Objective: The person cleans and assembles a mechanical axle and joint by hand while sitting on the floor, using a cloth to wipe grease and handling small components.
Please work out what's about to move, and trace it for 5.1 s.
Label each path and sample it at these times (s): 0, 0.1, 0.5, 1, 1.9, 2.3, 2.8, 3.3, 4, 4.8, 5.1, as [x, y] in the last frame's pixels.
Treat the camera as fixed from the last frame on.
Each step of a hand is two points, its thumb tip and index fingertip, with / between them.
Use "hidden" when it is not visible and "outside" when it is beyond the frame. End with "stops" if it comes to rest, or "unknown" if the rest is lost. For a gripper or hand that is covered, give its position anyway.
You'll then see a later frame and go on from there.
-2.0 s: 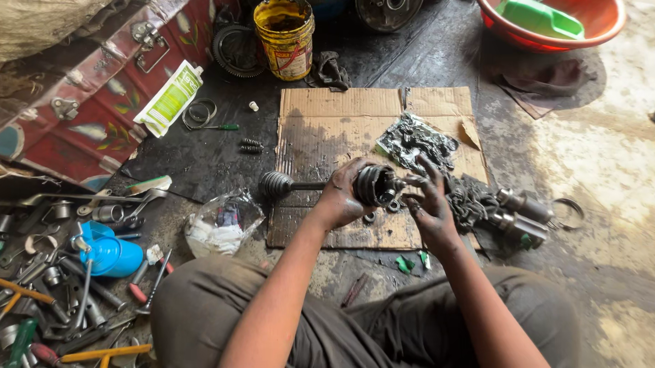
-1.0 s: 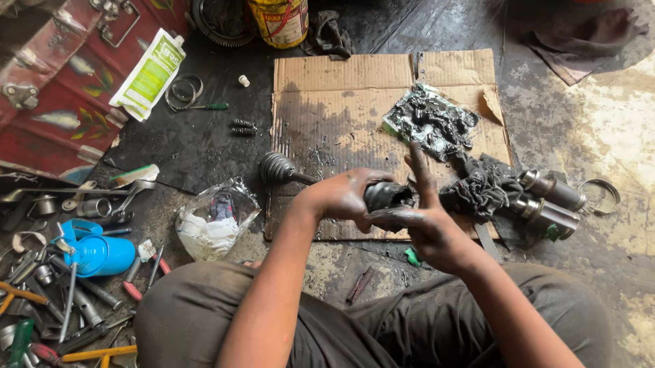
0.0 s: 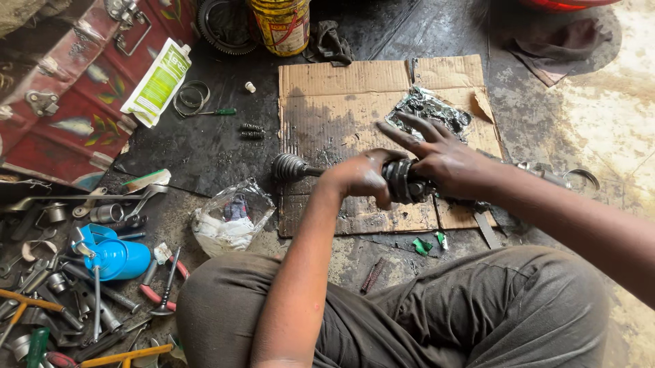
axle shaft with black rubber boots: [343, 175] [343, 174] [347, 172] [358, 178] [364, 169] [362, 165] [349, 153] [328, 135] [333, 95] [346, 103] [344, 107]
left hand: [383, 206]/[408, 167] [386, 206]/[407, 166] [389, 197]/[411, 156] [416, 176]/[425, 161] [415, 172]/[422, 154] [424, 170]/[413, 143] [412, 148]/[391, 118] [384, 116]/[344, 87] [368, 88]/[323, 62] [378, 104]/[345, 76] [383, 101]/[350, 71]
right hand: [414, 179]/[399, 179] [424, 181]/[404, 180] [435, 185]/[441, 185] [432, 209]/[445, 224] [444, 196]/[439, 207] [432, 202]/[414, 202] [430, 224]/[435, 176] [456, 171]/[461, 152] [459, 119]/[439, 99] [464, 112]/[447, 94] [462, 92]/[471, 65]

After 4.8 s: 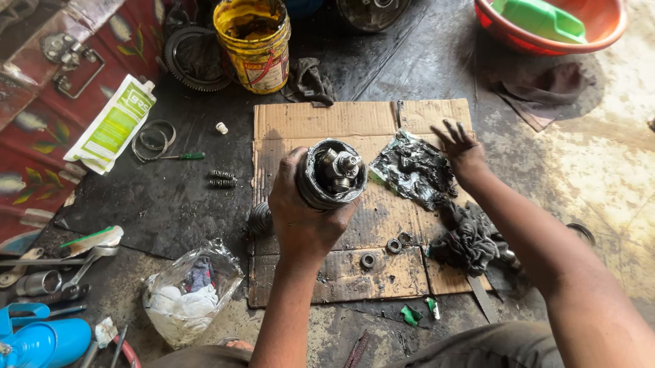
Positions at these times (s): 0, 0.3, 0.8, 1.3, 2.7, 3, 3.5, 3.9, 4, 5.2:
axle shaft with black rubber boots: [317, 186] [315, 192] [326, 237] [324, 244] [324, 244] [321, 242] [323, 242] [320, 240] [319, 240] [320, 228]
left hand: [359, 187]/[315, 152] [365, 183]/[322, 149] [388, 272]/[389, 216] [357, 306]/[388, 250] [361, 301]/[386, 235] [360, 301]/[384, 232] [364, 299]/[389, 240] [354, 301]/[382, 233] [354, 302]/[382, 234] [391, 227]/[368, 193]
right hand: [456, 157]/[437, 136] [457, 151]/[467, 118] [414, 245]/[390, 226] [395, 272]/[387, 229] [444, 219]/[437, 199] [424, 216]/[413, 204] [433, 216]/[422, 169] [374, 271]/[385, 189] [413, 264]/[381, 194] [439, 218]/[438, 222]

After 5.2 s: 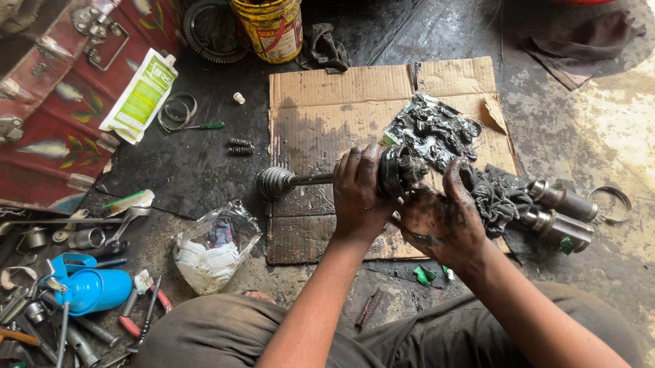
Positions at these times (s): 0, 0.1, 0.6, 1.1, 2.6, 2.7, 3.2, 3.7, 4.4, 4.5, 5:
axle shaft with black rubber boots: [333, 178] [332, 178] [336, 176] [336, 181] [334, 187] [337, 186] [335, 187] [323, 180] [308, 166] stops
left hand: [399, 177]/[376, 143] [395, 173]/[371, 141] [409, 180]/[377, 135] [390, 173]/[389, 151] [391, 177]/[388, 160] [394, 178]/[390, 160] [392, 177]/[387, 161] [385, 152]/[364, 142] [357, 148]/[312, 127] [358, 150]/[315, 129] [363, 152]/[316, 128]
right hand: [445, 169]/[441, 168] [459, 166]/[408, 166] [483, 171]/[427, 152] [436, 174]/[406, 182] [400, 202]/[399, 191] [406, 194]/[398, 194] [442, 180]/[396, 175] [468, 177]/[397, 166] [414, 199]/[426, 168] [413, 176]/[431, 153] [439, 144]/[430, 145]

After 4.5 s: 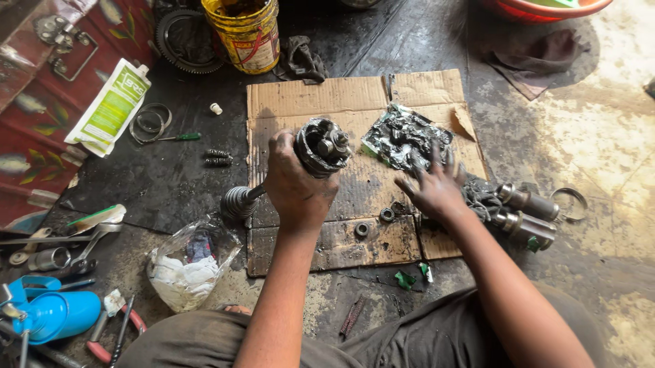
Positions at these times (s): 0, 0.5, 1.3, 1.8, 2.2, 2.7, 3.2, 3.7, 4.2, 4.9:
axle shaft with black rubber boots: [289, 174] [288, 174] [325, 197] [320, 198] stops
greasy grey wiping rag: [477, 198] [477, 198] [477, 198] [477, 198] [477, 198] [477, 198] [477, 198] [506, 205] [438, 205] [421, 214]
left hand: [338, 154]/[293, 133] [344, 155]/[294, 132] [344, 193]/[333, 157] [317, 249]/[300, 221] outside [332, 307]/[324, 280] [339, 289]/[329, 259] [344, 287]/[337, 258] [439, 264]/[431, 214] [431, 264]/[414, 222]
right hand: [394, 177]/[410, 154] [418, 145]/[410, 146] [590, 159]/[545, 131] outside outside [525, 215]/[504, 196] [490, 221]/[493, 202] [508, 202]/[519, 181] [507, 215]/[479, 188] [497, 225]/[453, 188]

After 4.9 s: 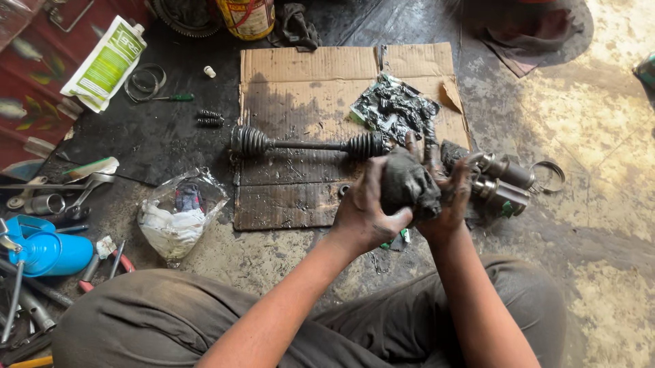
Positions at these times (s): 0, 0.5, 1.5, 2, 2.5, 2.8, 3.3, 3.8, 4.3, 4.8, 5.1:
greasy grey wiping rag: [408, 185] [407, 218] [379, 179] [383, 184] [346, 179] [340, 171] [370, 173] [396, 178] [302, 132] [409, 169] [431, 208]
left hand: [407, 209]/[395, 169] [405, 237]/[402, 230] [384, 178]/[386, 170] [398, 196]/[376, 184] [358, 176]/[358, 183] [334, 155]/[334, 161] [374, 170]/[371, 175] [395, 175]/[390, 180] [322, 120]/[318, 122] [413, 175]/[417, 156] [426, 211]/[431, 204]
right hand: [472, 178]/[434, 142] [473, 173]/[430, 142] [436, 176]/[431, 129] [368, 213]/[369, 203] [347, 213]/[347, 187] [331, 217]/[322, 185] [364, 193]/[424, 121] [427, 156]/[456, 130] [386, 196]/[438, 159] [423, 160]/[470, 127] [432, 178]/[498, 135]

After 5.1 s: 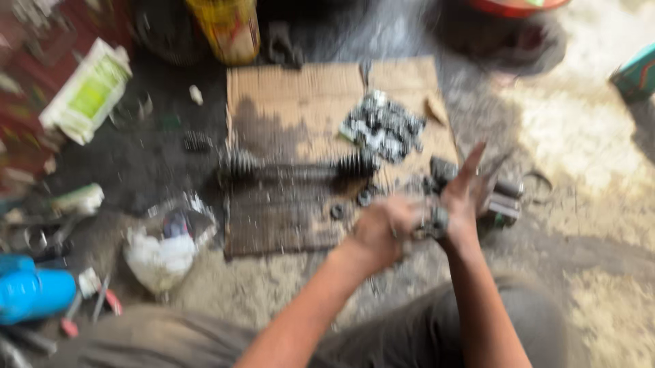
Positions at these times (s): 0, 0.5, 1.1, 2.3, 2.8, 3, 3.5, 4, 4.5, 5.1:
axle shaft with black rubber boots: [297, 168] [297, 168] [297, 168] [297, 168] [297, 168] [297, 168] [318, 165] [320, 174] [316, 172] [317, 169]
greasy grey wiping rag: [427, 220] [396, 193] [380, 182] [399, 224] [419, 184] [447, 180] [457, 173] stops
left hand: [421, 224]/[425, 217] [403, 218]/[401, 168] [376, 185]/[387, 170] [411, 216]/[411, 222] [371, 184]/[361, 176] [367, 192]/[355, 152] [366, 194]/[366, 156] [360, 196]/[360, 141] [360, 195]/[358, 136] [364, 194]/[362, 152]
right hand: [426, 190]/[485, 145] [403, 193]/[394, 176] [392, 197]/[398, 165] [539, 176]/[482, 145] [403, 206]/[411, 165] [431, 199]/[459, 159] [412, 180]/[414, 160] [400, 182]/[392, 159] [401, 190]/[395, 151] [376, 186]/[380, 175]

